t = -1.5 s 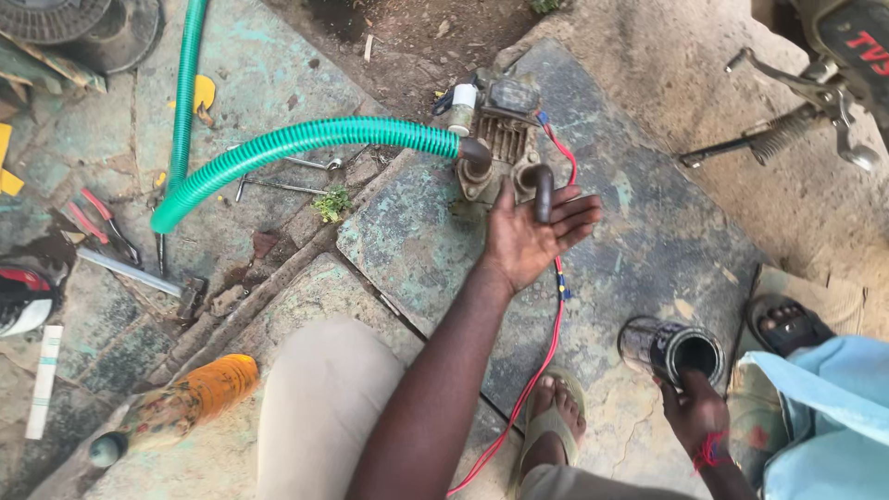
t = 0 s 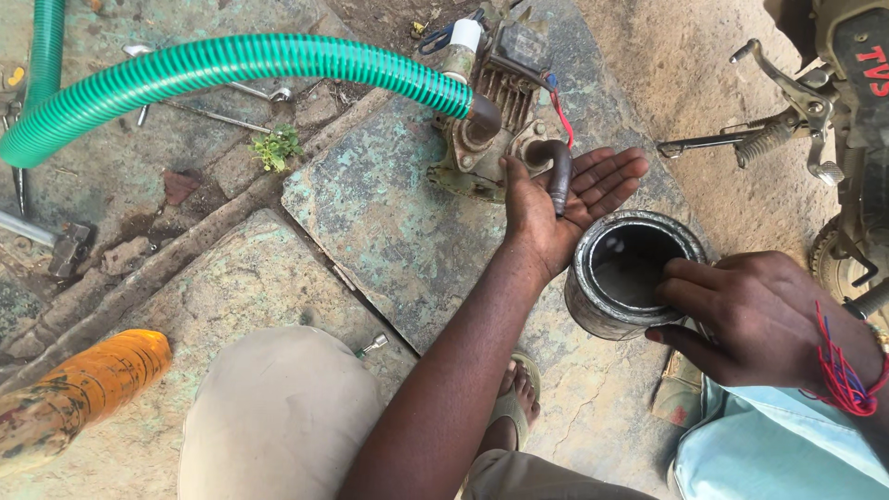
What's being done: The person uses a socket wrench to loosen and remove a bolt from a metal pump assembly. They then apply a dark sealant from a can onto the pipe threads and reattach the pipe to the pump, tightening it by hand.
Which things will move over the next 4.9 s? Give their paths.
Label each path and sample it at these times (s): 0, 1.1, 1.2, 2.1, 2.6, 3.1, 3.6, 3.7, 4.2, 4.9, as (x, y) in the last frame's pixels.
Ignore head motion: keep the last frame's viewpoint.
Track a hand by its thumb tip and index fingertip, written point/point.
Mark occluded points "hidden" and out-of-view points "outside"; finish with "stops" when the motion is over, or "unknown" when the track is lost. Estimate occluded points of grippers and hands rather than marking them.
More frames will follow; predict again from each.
open metal can: (635, 274) (628, 270) (629, 270) (629, 270) (631, 269) (634, 284) (662, 340) (667, 344) (687, 340) (735, 357)
left hand: (496, 154)/(611, 155) (523, 149)/(615, 155) (526, 149)/(615, 156) (542, 156)/(613, 157) (549, 155)/(613, 156) (551, 187)/(607, 196) (569, 329)/(570, 322) (576, 323)/(580, 312) (596, 326)/(611, 284) (553, 452)/(544, 385)
right hand: (662, 342)/(663, 305) (662, 334)/(665, 301) (661, 335)/(662, 301) (664, 332)/(658, 299) (662, 332)/(660, 299) (670, 347)/(669, 316) (687, 391)/(690, 364) (690, 396)/(694, 370) (703, 393)/(704, 369) (752, 415)/(760, 402)

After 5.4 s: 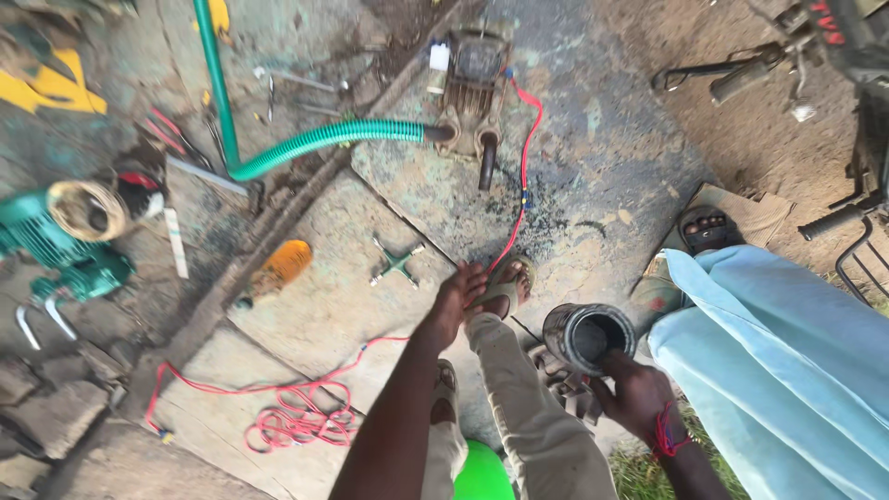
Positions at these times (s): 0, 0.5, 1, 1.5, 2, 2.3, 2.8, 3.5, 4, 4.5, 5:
open metal can: (590, 337) (544, 284) (505, 230) (493, 217) stops
left hand: (464, 262)/(482, 266) (444, 162)/(494, 183) (465, 130)/(526, 157) (487, 147)/(519, 171) (487, 149)/(517, 172) (486, 151)/(516, 171) (484, 146)/(516, 173) stops
right hand: (591, 379)/(597, 367) (543, 325)/(544, 309) (502, 261)/(508, 252) (495, 245)/(503, 235) (497, 245)/(504, 235) (495, 245)/(502, 234) (495, 246)/(504, 237) (496, 244)/(503, 233) (495, 247)/(502, 233) stops

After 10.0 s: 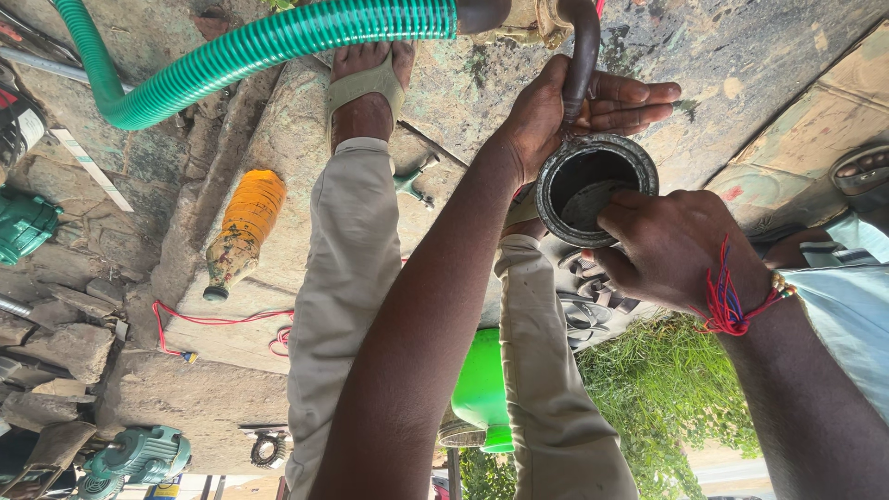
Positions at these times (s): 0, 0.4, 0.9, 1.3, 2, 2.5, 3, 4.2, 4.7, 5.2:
right hand: (595, 256)/(607, 229) (593, 256)/(605, 228) (594, 256)/(606, 228) (593, 256)/(602, 227) (593, 256)/(603, 227) (590, 257)/(600, 226) (592, 256)/(596, 224) stops

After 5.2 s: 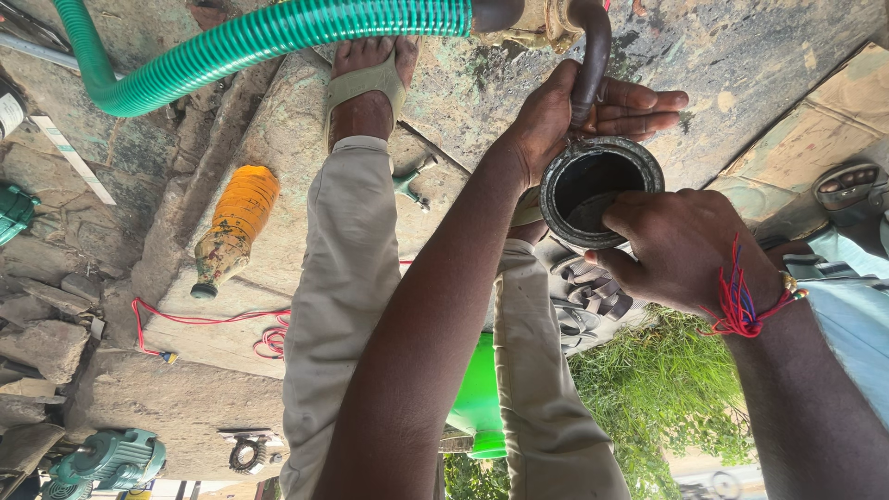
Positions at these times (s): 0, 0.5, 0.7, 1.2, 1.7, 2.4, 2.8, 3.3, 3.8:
open metal can: (601, 192) (599, 191) (600, 191) (599, 190) (599, 189) (609, 191) (660, 170) (698, 117) (695, 144)
left hand: (565, 44)/(646, 100) (568, 41)/(648, 102) (568, 40)/(645, 101) (562, 56)/(647, 99) (561, 50)/(646, 99) (581, 52)/(655, 98) (593, 169)/(588, 168) (509, 242)/(501, 221) (531, 277)/(539, 243)
right hand: (593, 257)/(599, 226) (595, 257)/(603, 225) (596, 256)/(605, 226) (598, 255)/(604, 224) (598, 255)/(603, 221) (608, 256)/(615, 224) (649, 214)/(665, 192) (665, 153)/(677, 139) (630, 250)/(634, 231)

